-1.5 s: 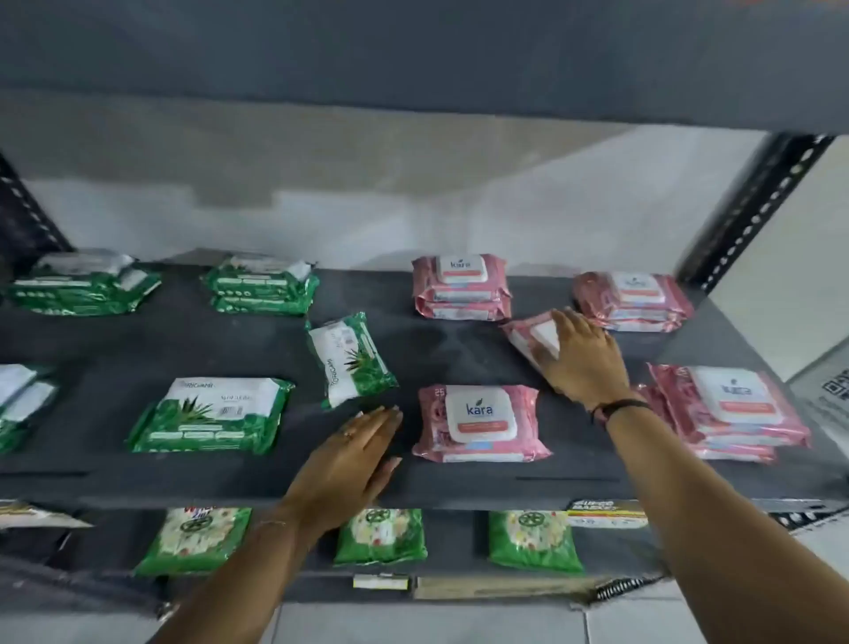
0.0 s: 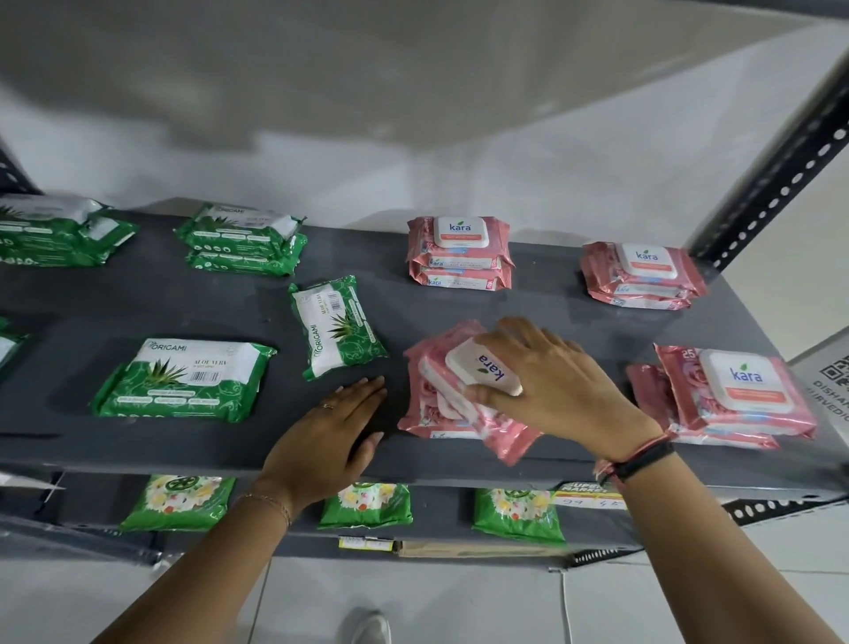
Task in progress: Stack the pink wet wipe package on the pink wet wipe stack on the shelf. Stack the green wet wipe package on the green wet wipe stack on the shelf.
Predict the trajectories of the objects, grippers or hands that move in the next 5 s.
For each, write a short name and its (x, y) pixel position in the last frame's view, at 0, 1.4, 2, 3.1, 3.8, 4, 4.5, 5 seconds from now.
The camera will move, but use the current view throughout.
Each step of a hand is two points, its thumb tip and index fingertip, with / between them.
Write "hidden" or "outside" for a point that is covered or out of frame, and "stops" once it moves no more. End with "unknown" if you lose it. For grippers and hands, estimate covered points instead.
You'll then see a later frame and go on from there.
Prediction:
green Origami wet wipe pack: (336, 325) (336, 325) (336, 325) (234, 312) (146, 366) (171, 372) (157, 375) (166, 369)
left hand: (386, 420)/(377, 394) (385, 421)/(380, 391) (376, 415)/(367, 388) (125, 414)/(118, 376) (120, 417)/(123, 369) (117, 415)/(120, 373) (121, 418)/(123, 375) (121, 420)/(121, 368)
right hand: (465, 388)/(474, 337) (474, 419)/(462, 329) (450, 357)/(466, 299) (216, 337)/(241, 271) (139, 356)/(109, 339) (180, 350)/(148, 325) (159, 402)/(159, 326) (160, 401)/(175, 319)

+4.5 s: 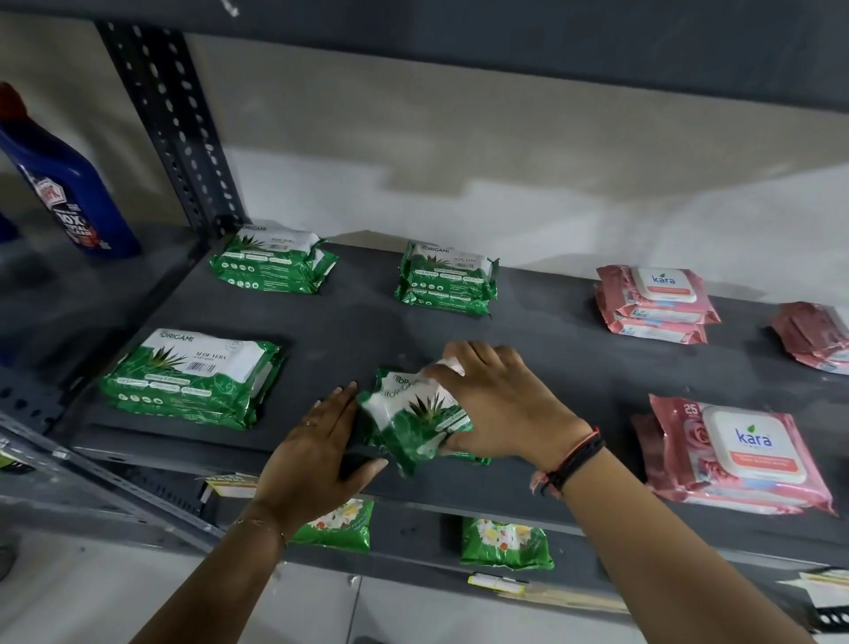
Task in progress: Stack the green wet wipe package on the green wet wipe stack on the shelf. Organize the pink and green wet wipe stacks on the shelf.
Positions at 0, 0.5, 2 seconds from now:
green Origami wet wipe pack: (422, 412) (427, 406) (441, 405)
left hand: (387, 450)/(357, 403) (386, 452)/(357, 396) (484, 388)/(457, 331)
right hand: (437, 441)/(425, 366) (437, 440)/(435, 359) (695, 409)/(692, 375)

